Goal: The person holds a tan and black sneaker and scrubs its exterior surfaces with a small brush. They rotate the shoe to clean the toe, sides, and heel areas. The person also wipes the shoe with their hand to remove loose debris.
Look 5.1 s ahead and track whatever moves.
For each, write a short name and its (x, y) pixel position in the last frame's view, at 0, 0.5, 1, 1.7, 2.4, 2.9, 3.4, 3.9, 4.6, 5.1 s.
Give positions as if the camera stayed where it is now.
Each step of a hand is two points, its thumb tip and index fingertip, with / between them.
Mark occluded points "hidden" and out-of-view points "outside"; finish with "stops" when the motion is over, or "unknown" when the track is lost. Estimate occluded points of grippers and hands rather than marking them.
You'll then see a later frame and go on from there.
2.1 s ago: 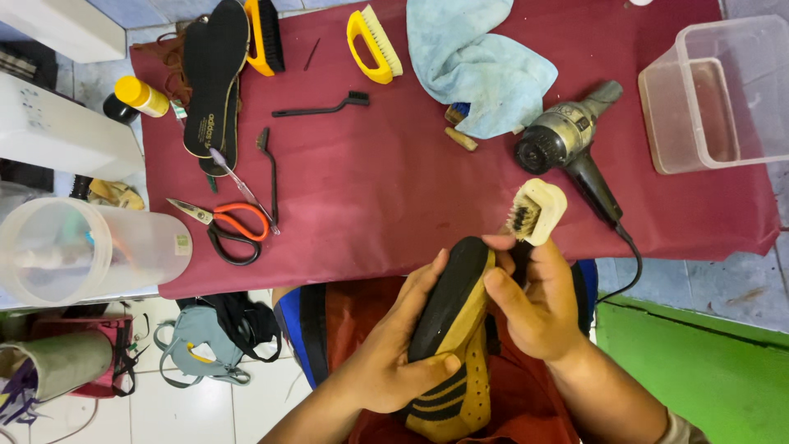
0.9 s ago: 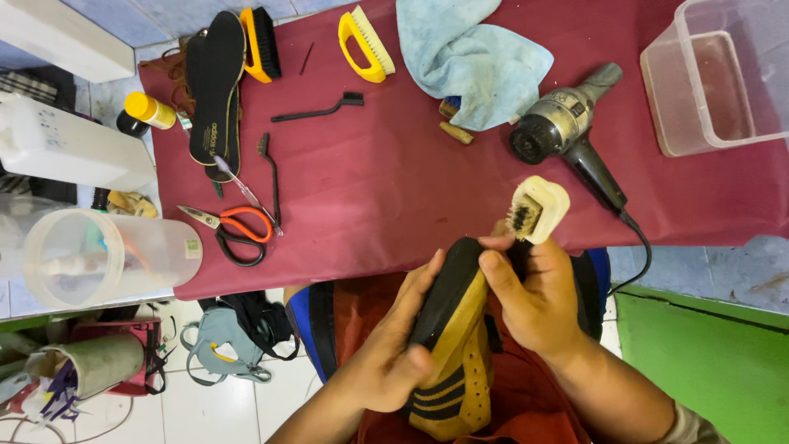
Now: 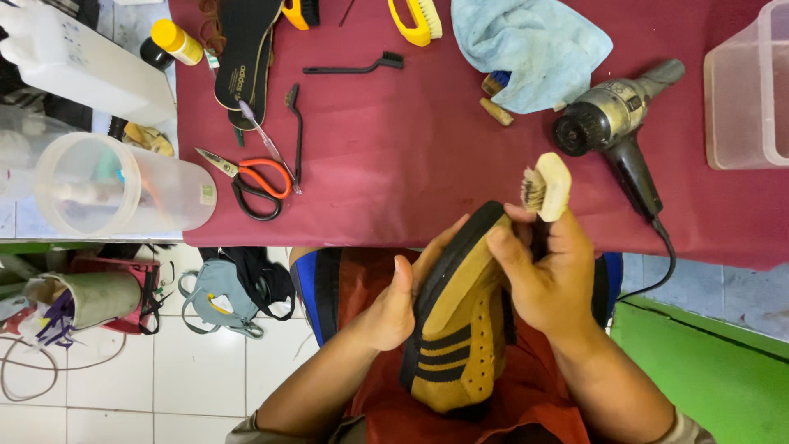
tan and black sneaker: (459, 311) (459, 311) (460, 309) (461, 310) (456, 304) (467, 306) (473, 311) (476, 312) (479, 313) (482, 308)
cream suede brush with black handle: (544, 201) (542, 216) (566, 204) (568, 203) (528, 161) (531, 205) (553, 176) (536, 238) (556, 177) (528, 313)
left hand: (395, 263)/(471, 222) (396, 265)/(473, 226) (394, 265)/(476, 225) (394, 265)/(475, 227) (396, 246)/(447, 243) (408, 251)/(463, 254) (415, 254)/(470, 255) (417, 255)/(474, 260) (417, 256)/(472, 255) (425, 252)/(478, 257)
right hand: (494, 238)/(512, 219) (453, 284)/(509, 217) (502, 234)/(515, 229) (495, 258)/(511, 227) (486, 220)/(492, 202) (482, 234)/(525, 216) (489, 220)/(547, 213) (479, 281)/(532, 249) (491, 242)/(544, 212) (575, 295)/(569, 279)

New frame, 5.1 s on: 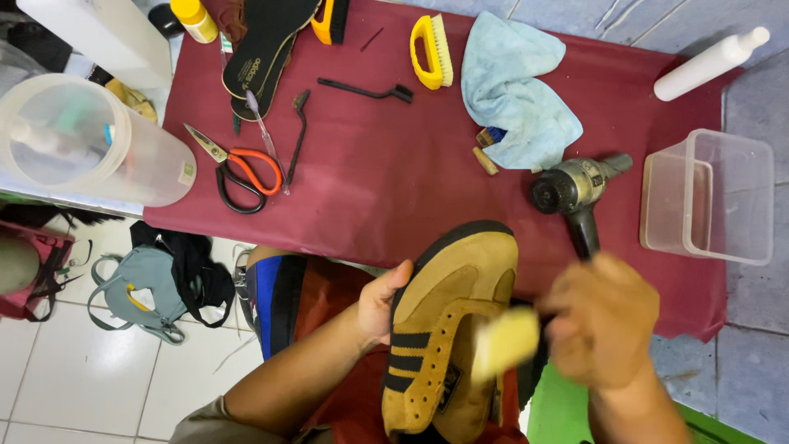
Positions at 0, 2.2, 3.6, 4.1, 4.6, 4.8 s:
tan and black sneaker: (451, 335) (458, 352) (451, 349) (454, 355) (446, 351) (446, 350)
cream suede brush with black handle: (518, 337) (561, 277) (514, 317) (547, 291) (568, 291) (450, 375)
left hand: (407, 274)/(454, 287) (419, 293)/(462, 306) (430, 287)/(468, 307) (438, 290)/(474, 291) (419, 281)/(459, 299) (428, 281)/(466, 301)
right hand: (569, 323)/(552, 313) (583, 261)/(615, 278) (562, 296)/(572, 320) (585, 282)/(596, 299) (602, 278)/(611, 308) (480, 349)/(514, 363)

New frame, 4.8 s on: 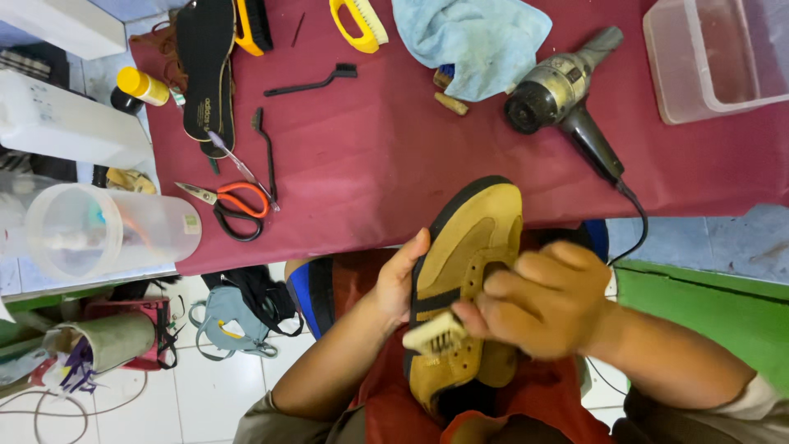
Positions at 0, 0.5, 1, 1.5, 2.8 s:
tan and black sneaker: (462, 302) (467, 306) (427, 284) (394, 304) (399, 289)
cream suede brush with black handle: (449, 329) (460, 257) (493, 212) (470, 332) (447, 354)
left hand: (423, 241)/(472, 248) (430, 242)/(473, 263) (374, 233)/(409, 223) (328, 255)/(396, 225) (362, 231)/(424, 219)
right hand: (471, 297)/(516, 300) (492, 234)/(527, 249) (526, 243)/(527, 227) (494, 350)/(490, 347) (470, 353)/(457, 327)

